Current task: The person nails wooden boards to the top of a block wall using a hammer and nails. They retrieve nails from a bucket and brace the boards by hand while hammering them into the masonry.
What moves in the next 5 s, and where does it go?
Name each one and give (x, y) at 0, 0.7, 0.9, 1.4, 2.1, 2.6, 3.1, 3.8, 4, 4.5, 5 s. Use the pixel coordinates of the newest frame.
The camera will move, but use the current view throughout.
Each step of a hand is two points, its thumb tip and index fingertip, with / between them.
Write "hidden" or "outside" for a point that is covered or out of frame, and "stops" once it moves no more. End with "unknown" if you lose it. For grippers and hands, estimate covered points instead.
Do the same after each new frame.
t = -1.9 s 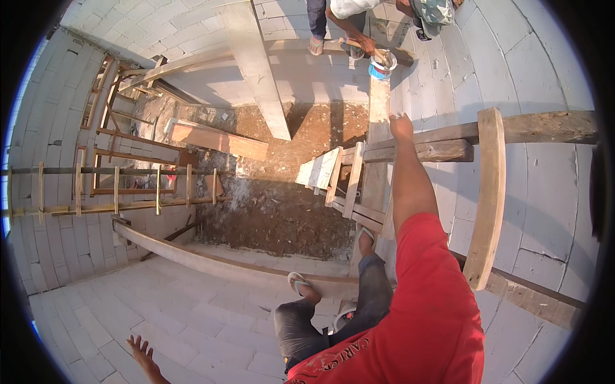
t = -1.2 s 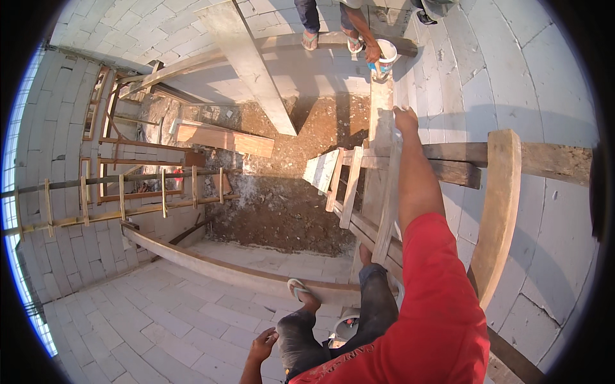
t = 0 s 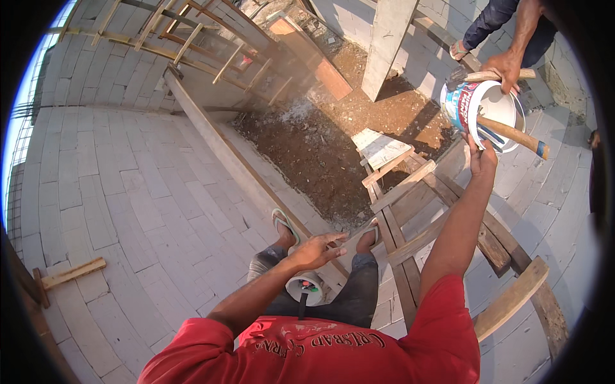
white plastic bucket with blue label: (482, 113) (282, 186) (258, 208) (251, 210) (230, 170) stops
ball-peen hammer with wooden handle: (507, 132) (295, 180) (277, 205) (254, 205) (304, 223) (312, 236) (317, 236) (316, 235) (318, 236) (319, 233) (323, 232)
left hand: (346, 251)/(346, 235) (270, 210)/(258, 198) (250, 225)/(240, 212) (244, 225)/(242, 215) (236, 180)/(237, 178) (226, 174)/(221, 170) (238, 174)/(243, 167) (247, 168)/(243, 167) (245, 169)/(242, 169) (246, 169)/(243, 170) (236, 172)/(234, 170)
right hand: (481, 139)/(477, 134) (292, 222)/(311, 209) (249, 229)/(241, 214) (272, 209)/(264, 199) (300, 239)/(307, 237) (310, 250)/(317, 247) (313, 249)/(319, 248) (312, 247)/(318, 246) (313, 248)/(320, 247) (313, 245)/(321, 245) (320, 244)/(326, 243)

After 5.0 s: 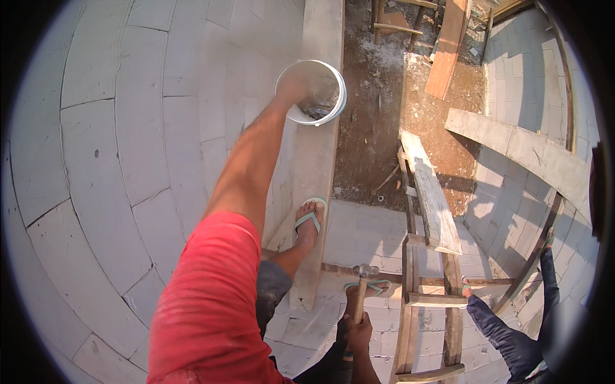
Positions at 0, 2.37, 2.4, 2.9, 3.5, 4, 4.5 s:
ball-peen hammer with wooden handle: (359, 303) outside outside outside hidden hidden hidden
left hand: (313, 88)/(310, 82) (247, 112)/(256, 102) (250, 106)/(259, 94) (260, 90)/(274, 93) unknown
right hand: (348, 316)/(355, 321) outside outside outside unknown

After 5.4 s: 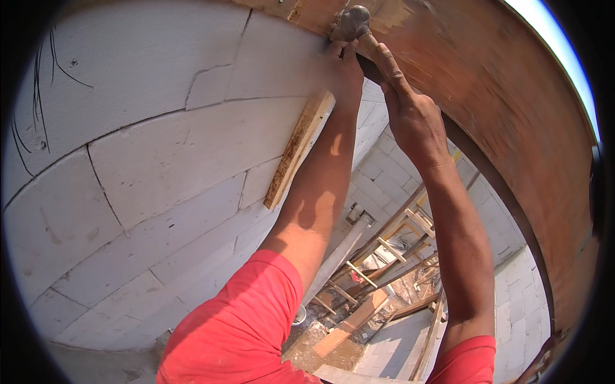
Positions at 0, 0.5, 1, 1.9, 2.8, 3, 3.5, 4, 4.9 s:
ball-peen hammer with wooden handle: (384, 65) (386, 54) (405, 76) (384, 66) (385, 70) (381, 59) (354, 236) (322, 315) (390, 359)
handful of metal nails: hidden (329, 48) hidden hidden hidden hidden (321, 247) (304, 315) (379, 315)
left hand: (351, 41)/(344, 43) (354, 40)/(348, 39) (377, 65)/(387, 93) (373, 60)/(384, 79) (375, 63)/(387, 88) (372, 60)/(387, 84) (319, 238)/(325, 235) (313, 305)/(317, 303) (387, 304)/(386, 307)
right hand: (387, 90)/(385, 48) (386, 78)/(388, 37) (404, 94)/(410, 54) (386, 82)/(386, 44) (389, 86)/(383, 54) (383, 89)/(376, 53) (338, 246)/(346, 248) (317, 323)/(324, 319) (383, 354)/(380, 350)

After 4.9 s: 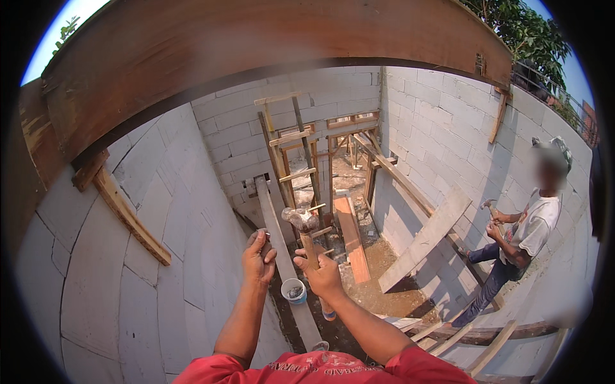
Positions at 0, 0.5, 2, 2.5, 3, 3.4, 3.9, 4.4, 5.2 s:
ball-peen hammer with wooden handle: (311, 254) (363, 292) (380, 276) (362, 256) (366, 287) (389, 278) (395, 282) (401, 317) (329, 224)
handful of metal nails: (265, 241) (315, 174) (337, 55) (166, 85) hidden hidden hidden (302, 150) hidden
left hand: (258, 230)/(264, 231) (321, 172)/(320, 174) (339, 56)/(339, 51) (176, 80)/(175, 78) (387, 46)/(384, 41) (425, 54)/(422, 51) (424, 59)/(422, 60) (314, 152)/(310, 151) (67, 160)/(70, 160)
right hand: (297, 259)/(299, 258) (359, 281)/(363, 283) (377, 275)/(375, 276) (357, 267)/(350, 263) (360, 292)/(357, 293) (382, 279)/(387, 278) (382, 293)/(382, 289) (389, 331)/(389, 327) (322, 231)/(322, 223)

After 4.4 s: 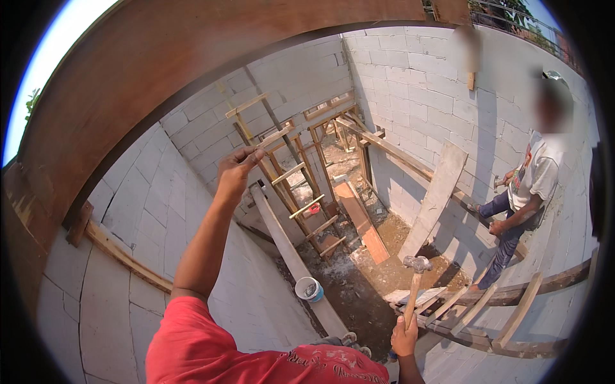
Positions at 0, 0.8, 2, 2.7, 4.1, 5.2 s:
ball-peen hammer with wooden handle: (411, 300) (291, 223) (177, 249) (134, 176) (83, 186) (84, 177)
handful of metal nails: (250, 154) hidden (73, 196) stops
left hand: (261, 151)/(260, 152) (59, 222)/(61, 221) (72, 185)/(71, 182) (74, 181)/(74, 178) (73, 188)/(71, 186) (73, 187)/(72, 186)
right hand: (400, 318)/(402, 313) (286, 232)/(286, 223) (185, 259)/(171, 236) (138, 199)/(132, 171) (99, 189)/(74, 181) (100, 181)/(75, 169)

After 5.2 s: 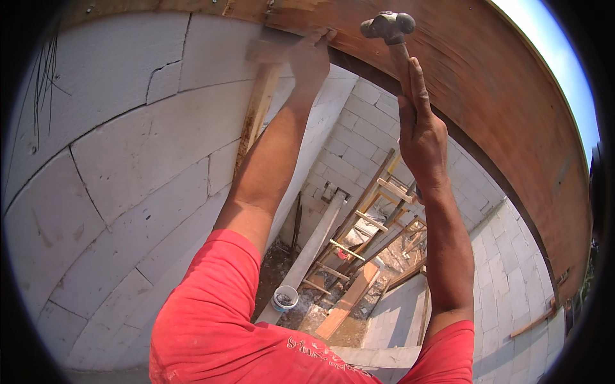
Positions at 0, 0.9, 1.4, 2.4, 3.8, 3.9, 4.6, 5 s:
ball-peen hammer with wooden handle: (406, 77) (405, 71) (396, 75) (415, 71) (373, 177) (382, 153) (350, 262) (344, 261)
handful of metal nails: (323, 37) (350, 52) (349, 53) hidden (314, 284) (314, 286) (326, 264) (329, 274)
left hand: (330, 34)/(329, 30) (357, 46)/(360, 41) (355, 49)/(359, 44) (324, 36)/(334, 66) (315, 275)/(321, 271) (315, 277)/(320, 274) (321, 247)/(337, 246) (331, 257)/(346, 257)
right hand: (403, 101)/(418, 63) (402, 92)/(420, 52) (397, 102)/(406, 64) (400, 97)/(424, 61) (360, 188)/(380, 161) (366, 167)/(387, 138) (336, 269)/(341, 268) (335, 280)/(342, 279)

